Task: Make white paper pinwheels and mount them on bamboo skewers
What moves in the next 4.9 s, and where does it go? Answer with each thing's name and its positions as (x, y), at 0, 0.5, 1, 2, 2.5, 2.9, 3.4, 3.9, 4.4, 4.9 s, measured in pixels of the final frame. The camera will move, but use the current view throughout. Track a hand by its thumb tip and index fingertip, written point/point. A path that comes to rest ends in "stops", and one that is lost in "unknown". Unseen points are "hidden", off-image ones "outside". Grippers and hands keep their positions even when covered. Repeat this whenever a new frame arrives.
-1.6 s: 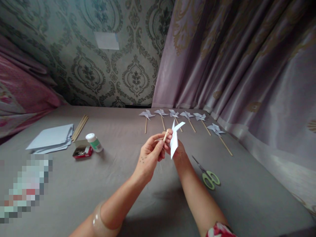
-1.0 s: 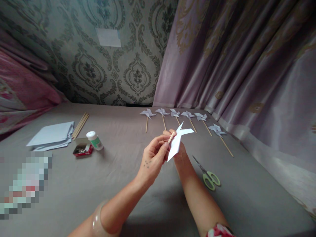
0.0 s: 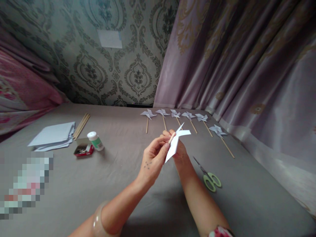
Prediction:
white paper pinwheel on bamboo skewer: (175, 141) (166, 131) (158, 129) (190, 143) (164, 128) (158, 132) (151, 142) (148, 151) stops
left hand: (172, 144)/(172, 141) (164, 140)/(164, 138) (160, 138)/(156, 142) (176, 154)/(182, 146) (162, 140)/(162, 140) (161, 142)/(159, 141) (152, 150)/(152, 149) (153, 161)/(152, 161) (139, 150)/(139, 147) (141, 153)/(141, 149)
right hand: (173, 135)/(173, 139) (167, 132)/(165, 133) (160, 130)/(159, 129) (188, 135)/(184, 141) (166, 127)/(164, 127) (159, 130)/(158, 133) (163, 133)/(158, 139) (159, 142)/(158, 147) (161, 151)/(157, 148) (155, 154)/(155, 150)

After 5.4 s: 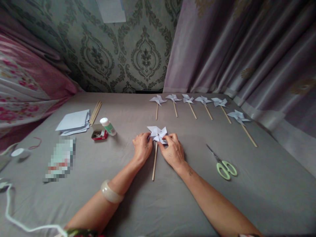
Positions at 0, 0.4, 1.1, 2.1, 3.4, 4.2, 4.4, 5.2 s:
white paper pinwheel on bamboo skewer: (157, 136) (157, 135) (158, 135) (158, 134) (156, 135) (160, 129) (161, 120) (160, 114)
left hand: (151, 138)/(152, 135) (151, 138)/(152, 137) (152, 138)/(152, 135) (154, 139)/(157, 134) (155, 142)/(155, 129) (154, 142)/(153, 145) (154, 135)/(152, 134) (153, 133)/(153, 130)
right hand: (160, 142)/(162, 139) (159, 141)/(158, 140) (159, 139)/(160, 138) (164, 140)/(163, 134) (162, 142)/(161, 134) (177, 135)/(172, 128) (186, 133)/(181, 124) (181, 111)/(171, 101)

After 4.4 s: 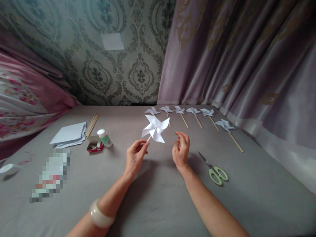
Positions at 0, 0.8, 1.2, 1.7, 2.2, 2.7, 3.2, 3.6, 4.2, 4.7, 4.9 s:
white paper pinwheel on bamboo skewer: (155, 130) (154, 125) (152, 124) (154, 125) (153, 124) (151, 125) (151, 124) (153, 125) (145, 123) (139, 123) (141, 124)
right hand: (179, 141)/(174, 133) (172, 122)/(163, 113) (164, 141)/(157, 144) (160, 129)/(159, 128) (172, 130)/(165, 120) (167, 142)/(160, 136) (159, 155)/(151, 156) (170, 128)/(166, 110) (152, 153)/(150, 151) (152, 153)/(152, 152) (156, 153)/(154, 152)

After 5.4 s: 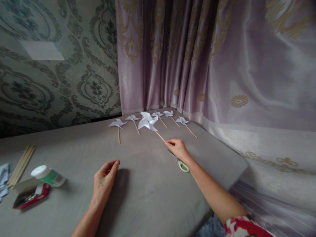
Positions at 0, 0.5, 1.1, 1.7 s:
white paper pinwheel on bamboo skewer: (149, 122) (171, 120) (172, 123) (170, 124)
right hand: (166, 143)/(164, 143) (181, 137)/(180, 137) stops

